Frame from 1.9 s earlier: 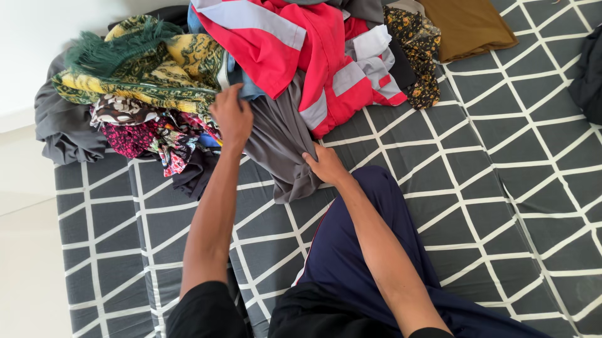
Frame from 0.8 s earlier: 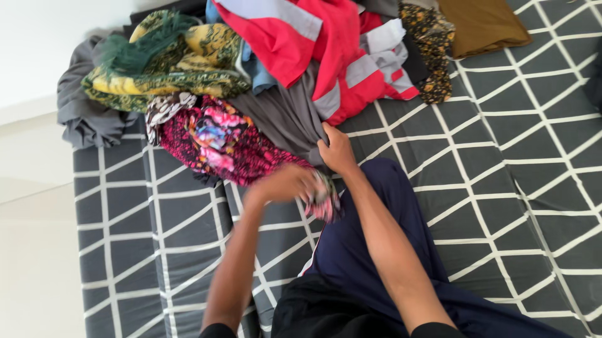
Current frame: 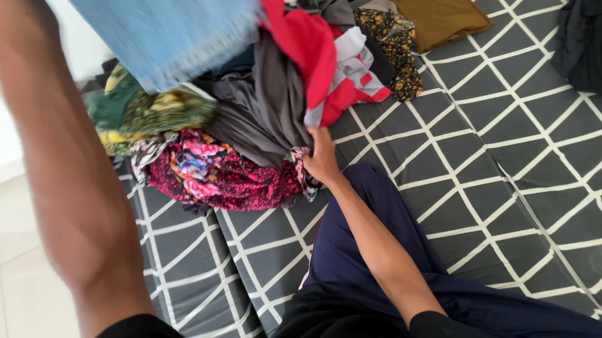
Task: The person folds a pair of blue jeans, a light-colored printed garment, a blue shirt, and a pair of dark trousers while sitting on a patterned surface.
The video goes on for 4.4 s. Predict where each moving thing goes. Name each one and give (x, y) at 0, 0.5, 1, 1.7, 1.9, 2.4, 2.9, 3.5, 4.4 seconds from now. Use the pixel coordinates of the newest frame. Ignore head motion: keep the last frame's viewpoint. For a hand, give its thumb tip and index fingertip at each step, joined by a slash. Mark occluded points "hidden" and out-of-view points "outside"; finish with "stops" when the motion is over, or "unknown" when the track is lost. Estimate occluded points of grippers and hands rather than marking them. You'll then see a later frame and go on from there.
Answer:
light blue jeans: (174, 36) (444, 148) (571, 234) (540, 257) (563, 254) outside (588, 198) (508, 198) (394, 155)
red and gray jacket: (320, 61) (320, 61) (375, 121) (263, 62) (284, 59) stops
gray garment: (259, 113) (273, 132) stops
left hand: (138, 30)/(124, 11) (452, 205)/(469, 159) (389, 153)/(404, 103) (315, 98)/(301, 82) (457, 230)/(443, 213) (471, 177)/(460, 153) (456, 166)/(451, 159) (395, 124)/(409, 136) (238, 84)/(234, 75)
right hand: (305, 149)/(308, 129) (499, 142)/(492, 118) outside (558, 233)/(564, 223) outside outside outside (560, 231)/(550, 225) outside

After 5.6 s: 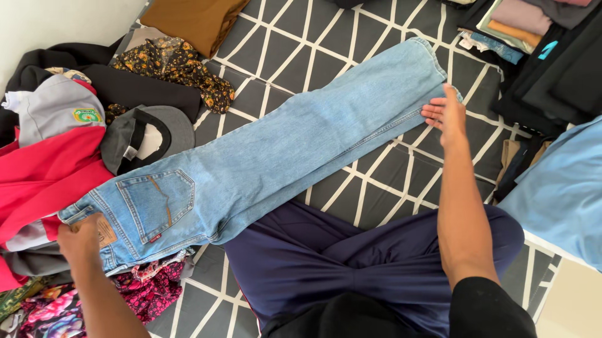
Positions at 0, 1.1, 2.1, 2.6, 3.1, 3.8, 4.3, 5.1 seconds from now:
light blue jeans: (273, 160) (273, 154) (290, 118) (290, 125) (292, 120) (294, 117) (286, 119) (303, 120)
left hand: (98, 216)/(77, 223) (96, 215)/(88, 212) (92, 185)/(75, 185) (357, 125)/(347, 102) (369, 124)/(360, 101) (369, 120)/(360, 98) (368, 122)/(359, 101) (184, 205)/(174, 214)
right hand: (448, 84)/(435, 98) (489, 62)/(493, 61) (463, 62)/(482, 63) (448, 47)/(450, 63) (439, 30)/(440, 27) (432, 45)/(445, 41) (437, 24)/(455, 8) (335, 127)/(340, 110)

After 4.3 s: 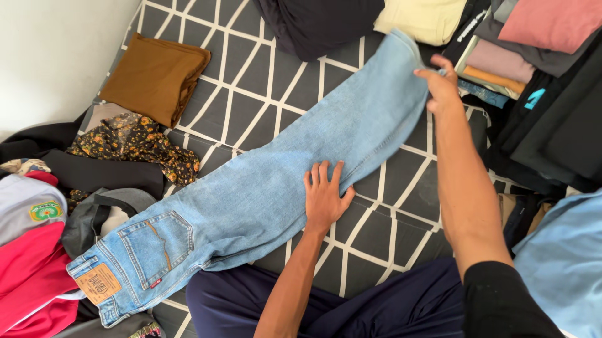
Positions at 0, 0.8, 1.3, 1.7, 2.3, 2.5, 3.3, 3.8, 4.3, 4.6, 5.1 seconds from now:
light blue jeans: (263, 188) (281, 187) (269, 193) (287, 195) (314, 170) (266, 216) (333, 154) (344, 190) (362, 147) (354, 185) (347, 190)
left hand: (351, 186)/(339, 163) (158, 299)/(150, 307) (129, 299)/(118, 294) (270, 223)/(239, 199) (233, 215)/(223, 216) (170, 251)/(153, 245) (292, 187)/(269, 185) (281, 217)/(299, 211) (328, 200)/(314, 180) (332, 231)/(308, 214) (328, 158)/(322, 133)
right hand: (415, 70)/(433, 50) (316, 195)/(318, 178) (247, 241)/(236, 228) (321, 216)/(316, 213) (336, 214)/(330, 213) (340, 211)/(333, 210) (335, 226)/(320, 226) (372, 207)/(377, 185) (405, 180)/(422, 156) (396, 213)/(414, 194) (352, 162)/(354, 137)

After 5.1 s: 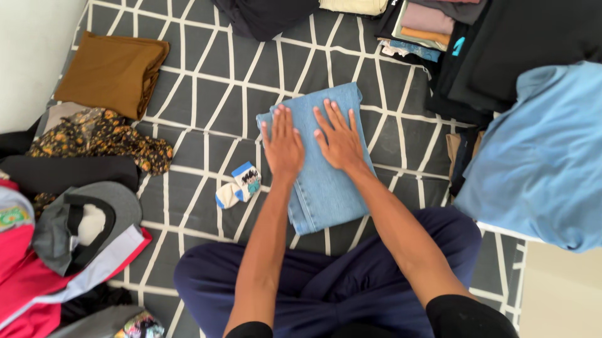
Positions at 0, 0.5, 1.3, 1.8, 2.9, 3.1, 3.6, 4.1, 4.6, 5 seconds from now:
light blue jeans: (318, 160) (318, 158) (325, 183) (341, 183) (558, 150) (548, 146) (559, 152) stops
red and gray jacket: (24, 272) (24, 272) (24, 272) (24, 272) (24, 272) (24, 272) (24, 272) (24, 272) (24, 272) outside
left hand: (296, 131)/(288, 109) (271, 115)/(259, 100) (295, 199)/(289, 189) (306, 206)/(301, 185) (563, 166)/(595, 140) (539, 166)/(564, 141) (457, 184)/(467, 163) (266, 235)/(266, 223) (124, 251)/(103, 240) (109, 246)/(97, 242)
right hand: (318, 131)/(317, 109) (344, 92)/(350, 78) (344, 184)/(352, 175) (372, 190)/(375, 162) (563, 170)/outside (553, 170)/(595, 148) (524, 187)/(552, 166) (296, 238)/(291, 221) (224, 239)/(218, 236) (103, 176)/(111, 147)

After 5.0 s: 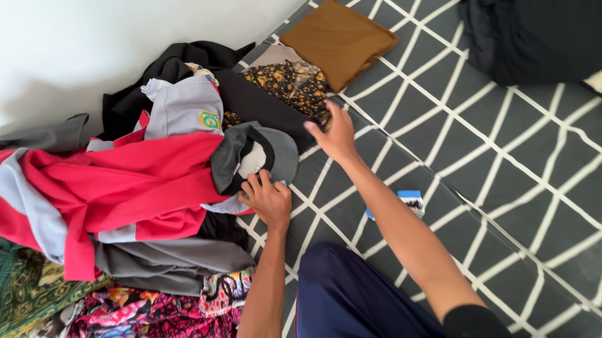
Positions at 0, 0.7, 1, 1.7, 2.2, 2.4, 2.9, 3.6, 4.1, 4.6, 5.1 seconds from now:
red and gray jacket: (122, 183) (108, 197) (120, 184) (187, 143) stops
gray baseball cap: (254, 158) (246, 194) (270, 84) (446, 0) stops
black garment with orange flowers: (290, 86) (287, 146) (260, 171) (375, 100) (398, 59) (391, 45) stops
plain black garment: (262, 106) (266, 165) (324, 144) (262, 61) stops
beige bra: (277, 56) (277, 56) (277, 56) (277, 56) (277, 56) (320, 128) (371, 115) outside (586, 247) outside (597, 222)
left hand: (274, 185)/(268, 177) (268, 198)/(256, 189) (304, 135)/(289, 113) (289, 212)/(277, 189) (290, 210)/(280, 188) (291, 211)/(280, 189) (360, 204)/(334, 182) outside outside outside (579, 272)/outside
right hand: (307, 125)/(327, 105) (292, 200)/(309, 193) (329, 144)/(327, 125) (345, 171)/(362, 175) (348, 44)/(349, 40) (340, 140)/(368, 138) (464, 109)/(474, 101) outside outside outside outside

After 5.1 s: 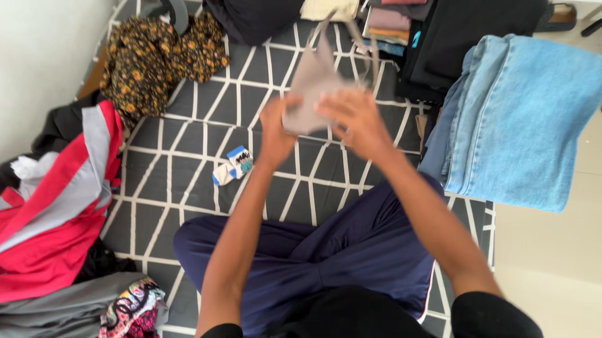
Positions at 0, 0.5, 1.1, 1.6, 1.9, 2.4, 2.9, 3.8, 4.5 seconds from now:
red and gray jacket: (55, 216) (55, 216) (55, 216) (55, 216) (55, 216) (55, 216) (55, 216) (55, 216) (25, 245)
beige bra: (315, 94) (322, 159) (323, 155) (322, 127) (324, 100) outside outside stops
left hand: (307, 128)/(298, 102) (304, 159)/(287, 149) (319, 145)/(300, 154) (313, 123)/(314, 123) (310, 85)/(311, 88) outside (318, 42)/(317, 25) (304, 167)/(299, 149) (41, 281)/(23, 287)
right hand: (333, 130)/(318, 108) (321, 149)/(322, 132) (335, 142)/(349, 150) (334, 124)/(339, 115) (340, 88)/(342, 88) outside (326, 41)/(324, 29) (307, 153)/(309, 131) (248, 209)/(237, 195)

